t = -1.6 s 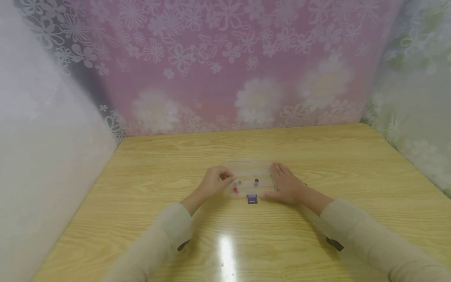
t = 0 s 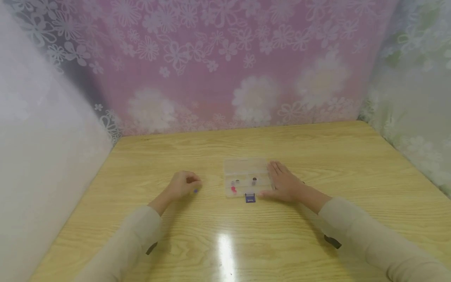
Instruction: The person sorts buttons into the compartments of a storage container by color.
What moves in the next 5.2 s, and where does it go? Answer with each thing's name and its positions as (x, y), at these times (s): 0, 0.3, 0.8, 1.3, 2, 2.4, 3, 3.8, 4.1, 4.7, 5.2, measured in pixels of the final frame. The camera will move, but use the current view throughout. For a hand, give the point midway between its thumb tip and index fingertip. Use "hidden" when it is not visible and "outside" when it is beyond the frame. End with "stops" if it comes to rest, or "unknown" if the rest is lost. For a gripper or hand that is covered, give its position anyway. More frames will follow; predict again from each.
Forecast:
light blue button: (196, 191) (196, 191) (197, 191) (197, 191) (197, 191) (198, 188) (199, 186) (208, 182) (212, 180) (220, 177) (227, 175)
left hand: (206, 183) (205, 187) (204, 189) (202, 190) (202, 191) (201, 190) (203, 187) (212, 183) (216, 182) (223, 178) (231, 177)

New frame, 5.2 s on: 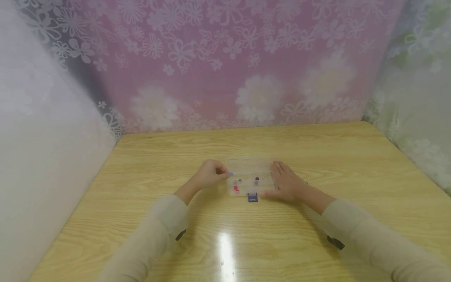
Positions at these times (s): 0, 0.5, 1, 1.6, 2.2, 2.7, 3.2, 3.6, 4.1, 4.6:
light blue button: (230, 174) (242, 177) (258, 181) (263, 185) (263, 190) stops
left hand: (234, 177) (246, 179) (261, 183) (265, 187) (262, 179) (247, 174) (240, 176) unknown

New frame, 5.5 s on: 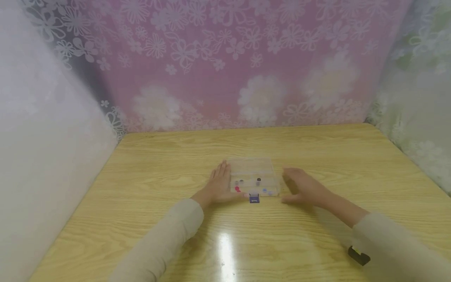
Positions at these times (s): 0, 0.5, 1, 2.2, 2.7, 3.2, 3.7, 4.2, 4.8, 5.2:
light blue button: hidden (305, 197) (305, 197) (303, 197) (302, 197) (302, 194) (302, 191) (294, 186) (279, 184) (272, 183)
right hand: (287, 183) (301, 178) (307, 189) (306, 196) (306, 196) (307, 193) (308, 191) (300, 186) (285, 184) (278, 183)

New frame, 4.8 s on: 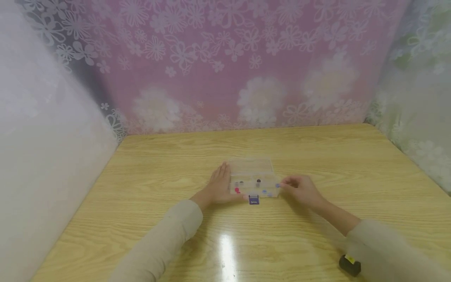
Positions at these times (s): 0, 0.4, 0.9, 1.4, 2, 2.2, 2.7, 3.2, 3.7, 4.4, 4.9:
light blue button: (278, 185) (271, 184) (270, 185) (268, 190) stops
right hand: (285, 185) (278, 184) (277, 186) (275, 187) (282, 183) (285, 181) (298, 182) (312, 188) (316, 195) (313, 197) (313, 197)

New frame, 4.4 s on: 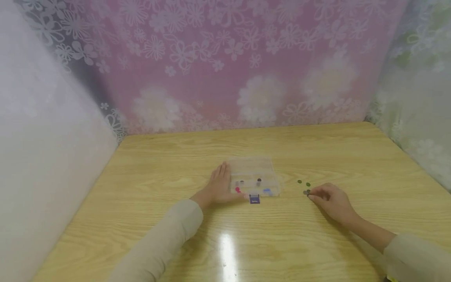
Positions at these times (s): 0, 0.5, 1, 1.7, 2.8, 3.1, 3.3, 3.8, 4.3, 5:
black button: (309, 196) (308, 196) (308, 195) (306, 192) (295, 181) (292, 179) (287, 178) (276, 175) (263, 173) (258, 178)
right hand: (314, 196) (313, 196) (313, 197) (313, 193) (302, 182) (299, 180) (295, 179) (284, 175) (271, 172) (265, 177)

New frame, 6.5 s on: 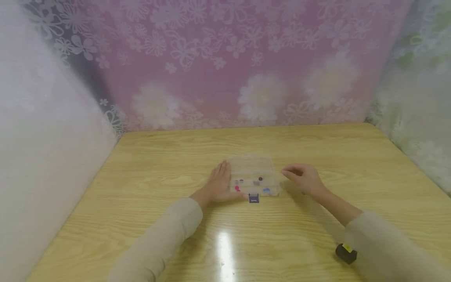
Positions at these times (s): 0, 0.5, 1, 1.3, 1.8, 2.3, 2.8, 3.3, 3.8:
right hand: (286, 171) (304, 179) (312, 187) (309, 190) (309, 192) (308, 192) (306, 191) (307, 190) (308, 187)

